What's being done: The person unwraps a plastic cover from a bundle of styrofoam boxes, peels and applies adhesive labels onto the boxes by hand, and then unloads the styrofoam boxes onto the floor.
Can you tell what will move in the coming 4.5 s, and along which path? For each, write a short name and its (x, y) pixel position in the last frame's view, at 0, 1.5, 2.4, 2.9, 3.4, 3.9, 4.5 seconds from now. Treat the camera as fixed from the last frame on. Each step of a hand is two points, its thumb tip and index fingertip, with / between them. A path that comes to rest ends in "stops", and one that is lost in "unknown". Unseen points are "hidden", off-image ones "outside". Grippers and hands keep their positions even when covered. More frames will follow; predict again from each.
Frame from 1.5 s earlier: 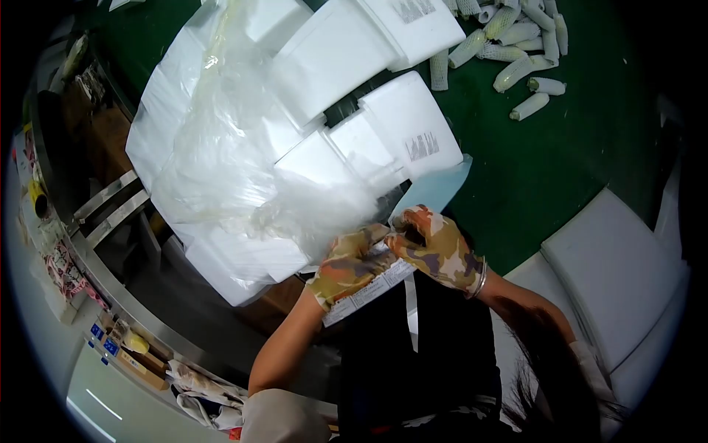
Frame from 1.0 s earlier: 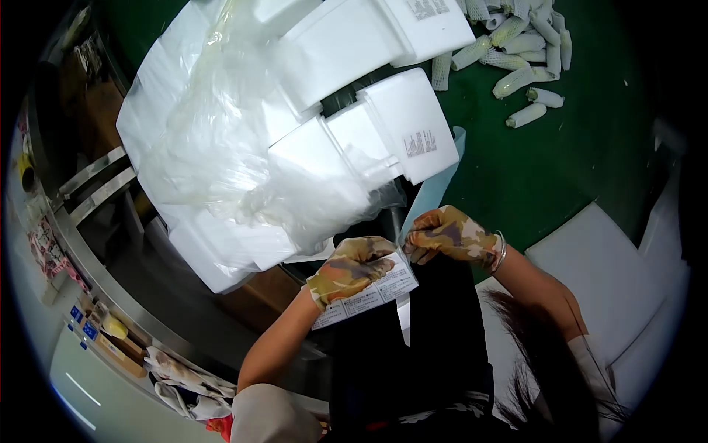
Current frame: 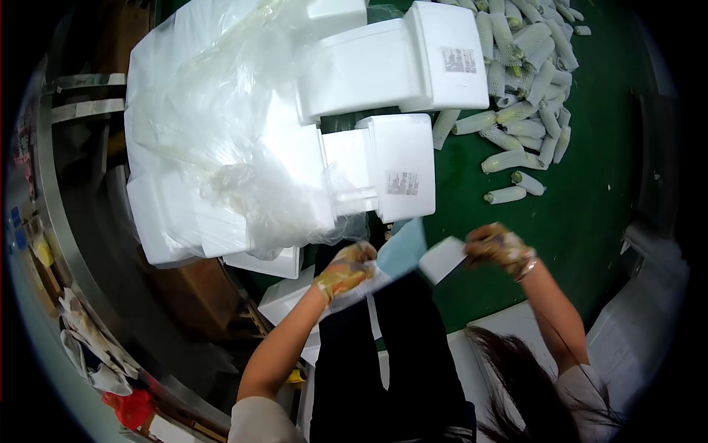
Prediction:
label strip with blue backing: (393, 257) (331, 270) (427, 299) (413, 268) (387, 328) (382, 268) (326, 266)
clear plastic bag of foam boxes: (221, 133) (221, 133) (221, 133) (221, 133) (221, 133) (221, 133) (210, 122)
white printed label: (442, 259) (347, 166) (350, 159) stops
white printed label: hidden hidden (397, 315) (380, 333) (356, 337) (393, 316) (308, 160)
white printed label: hidden hidden (357, 332) (336, 342) (311, 352) (327, 310) hidden
white printed label: hidden hidden (317, 351) (305, 337) (295, 325) (286, 314) hidden
left hand: (373, 266)/(377, 254) (311, 306)/(312, 308) (371, 320)/(360, 309) (394, 323)/(394, 308) (361, 319)/(369, 310) (337, 284)/(333, 281) (270, 262)/(269, 260)
right hand: (468, 251)/(467, 246) (332, 157)/(331, 152) (479, 285)/(483, 262) (401, 315)/(402, 296) (401, 315)/(383, 295) (426, 334)/(421, 311) (323, 155)/(337, 151)

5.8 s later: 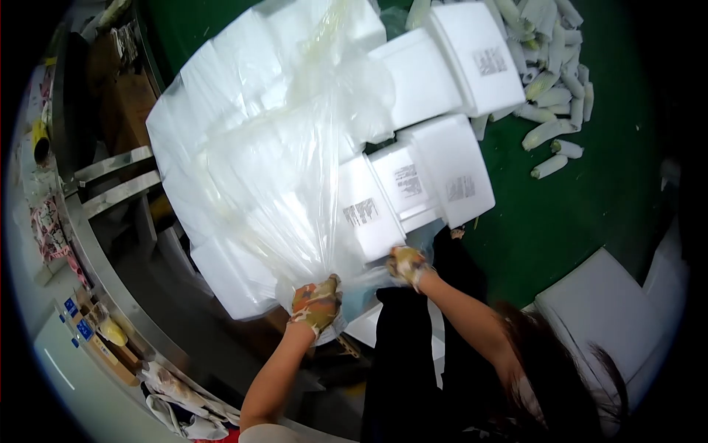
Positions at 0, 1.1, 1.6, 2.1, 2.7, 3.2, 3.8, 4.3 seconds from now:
label strip with blue backing: (371, 282) (523, 195) (544, 169) (465, 170) (372, 186) (366, 190) (401, 208) (379, 231)
clear plastic bag of foam boxes: (265, 161) (311, 80) (311, 80) (288, 129) (259, 174) (256, 172) (217, 161) (217, 161)
white printed label: hidden (529, 186) (529, 155) (520, 88) (413, 94) (427, 85) stops
white printed label: hidden hidden hidden hidden hidden hidden (369, 212) (352, 238)
left hand: (340, 293)/(334, 286) (516, 182)/(504, 166) (525, 149)/(512, 130) (414, 101)/(405, 89) (284, 160)/(272, 151) (275, 168)/(263, 152) (364, 204)/(360, 198) (300, 231)/(306, 229)
right hand: (387, 257)/(388, 251) (539, 153)/(528, 148) (561, 145)/(543, 126) (536, 58)/(532, 52) (394, 87)/(373, 66) (389, 67)/(391, 75) (386, 189)/(373, 173) (412, 221)/(407, 206)

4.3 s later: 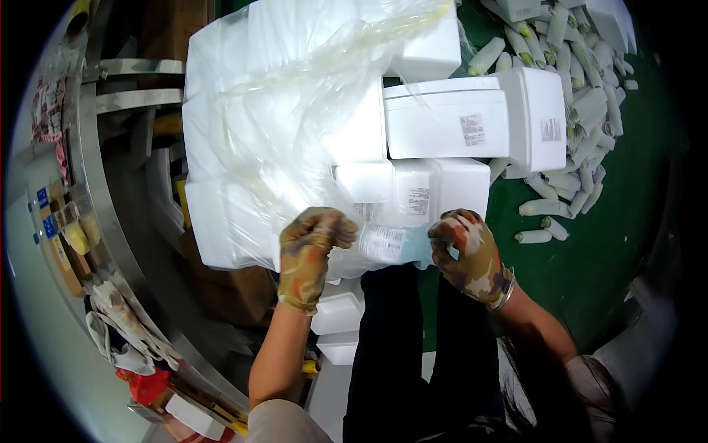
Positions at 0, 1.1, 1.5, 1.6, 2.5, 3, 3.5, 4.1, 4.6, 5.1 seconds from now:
label strip with blue backing: (407, 246) (419, 245) (406, 246) (404, 244) (378, 195) (316, 196) (369, 227) (320, 158) (319, 158) (325, 163)
clear plastic bag of foam boxes: (277, 133) (277, 133) (277, 133) (277, 133) (283, 112) (280, 110) (300, 107) (290, 98) (281, 99) (277, 108)
white printed label: (382, 243) (422, 316) (415, 318) (413, 314) (470, 185) (360, 128) (359, 127) (357, 124) (365, 121) (357, 122)
left hand: (341, 220)/(347, 220) (415, 270)/(416, 264) (402, 271)/(404, 265) (401, 268)/(403, 262) (350, 158)/(353, 146) (266, 162)/(272, 124) (366, 160)/(408, 142) (261, 98)/(263, 94) (265, 110)/(266, 106) (260, 109)/(266, 105)
right hand: (436, 248)/(437, 235) (433, 298)/(440, 275) (422, 307)/(422, 278) (422, 305)/(419, 273) (492, 201)/(492, 194) (365, 137)/(376, 137) (407, 196)/(418, 197) (366, 131)/(374, 130) (371, 130)/(387, 136) (353, 87)/(348, 83)

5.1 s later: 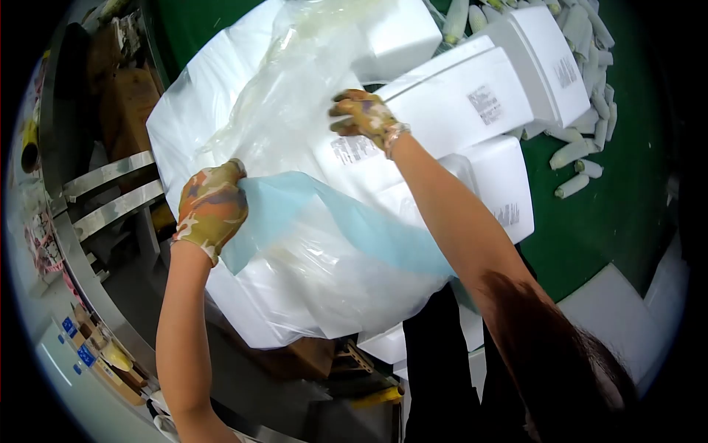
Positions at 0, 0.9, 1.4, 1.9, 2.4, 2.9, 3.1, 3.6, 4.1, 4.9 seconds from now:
label strip with blue backing: (337, 210) (477, 262) (583, 338) (576, 263) stops
clear plastic bag of foam boxes: (260, 166) (292, 146) (292, 146) (292, 146) (292, 146) (292, 146) (292, 146) (292, 146) (292, 146) (306, 144)
stack of three white foam boxes: (456, 107) (456, 107) (456, 107) (448, 104) (457, 109) (462, 129) (474, 131) (476, 136) (595, 53) outside
left hand: (231, 189)/(237, 179) (439, 313)/(452, 311) (440, 173)/(432, 164) (318, 162)/(319, 189) (329, 171)/(328, 183) (383, 163)/(383, 163) (399, 160)/(395, 157) (397, 151)/(397, 152) (536, 41)/(533, 39) outside
right hand: (333, 111)/(326, 107) (578, 318)/(565, 321) (587, 345)/(599, 338) (576, 140)/(573, 142) (556, 61)/(552, 69) (545, 74)/(535, 74) (556, 94)/(546, 87) (550, 123)/(545, 125) unknown

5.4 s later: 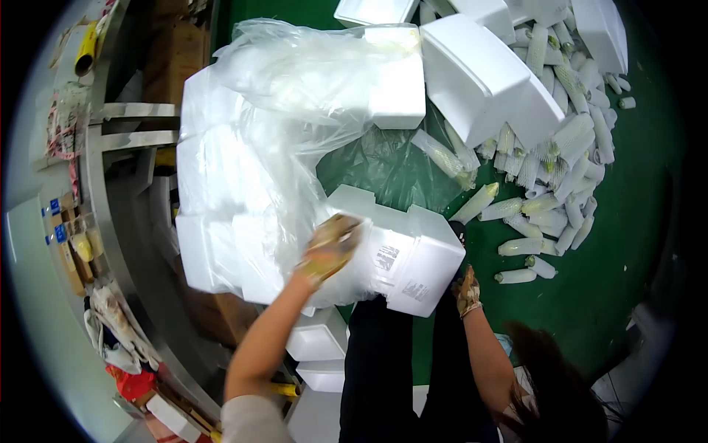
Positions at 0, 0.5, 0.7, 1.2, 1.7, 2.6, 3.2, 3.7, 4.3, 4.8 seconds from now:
clear plastic bag of foam boxes: (271, 166) (271, 166) (271, 166) (271, 166) (271, 166) (232, 228) (239, 436) outside outside outside
stack of three white foam boxes: (393, 249) (390, 247) (449, 219) (559, 48) (559, 48) (559, 48) hidden hidden hidden hidden
left hand: (357, 232)/(358, 223) (327, 223)/(332, 227) (359, 217)/(366, 223) (489, 112)/(450, 93) (351, 295)/(331, 303) (338, 331)/(329, 315) unknown
right hand: (468, 272)/(460, 270) (473, 262)/(463, 261) (544, 263)/(533, 261) (655, 183)/(650, 177) (424, 168)/(422, 161) (378, 13)/(378, 6) unknown

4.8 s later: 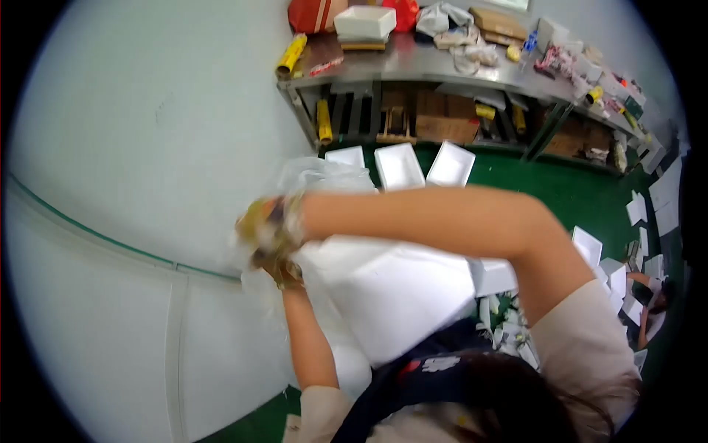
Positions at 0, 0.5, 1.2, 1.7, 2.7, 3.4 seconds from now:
clear plastic bag of foam boxes: (360, 288) (337, 272) (337, 200) (270, 254) stops
white foam box: (400, 216) (400, 216) (400, 216) (405, 218) (421, 175) (448, 164)
left hand: (271, 241)/(272, 231) (243, 209)/(246, 214) (337, 181)/(327, 165) (371, 204)/(368, 196) (384, 163)/(369, 167) (382, 168)/(376, 166)
right hand: (277, 261)/(270, 227) (420, 278)/(422, 262) (323, 224)/(327, 210) (436, 200)/(437, 193) (403, 175)/(408, 173) (435, 167)/(441, 163)

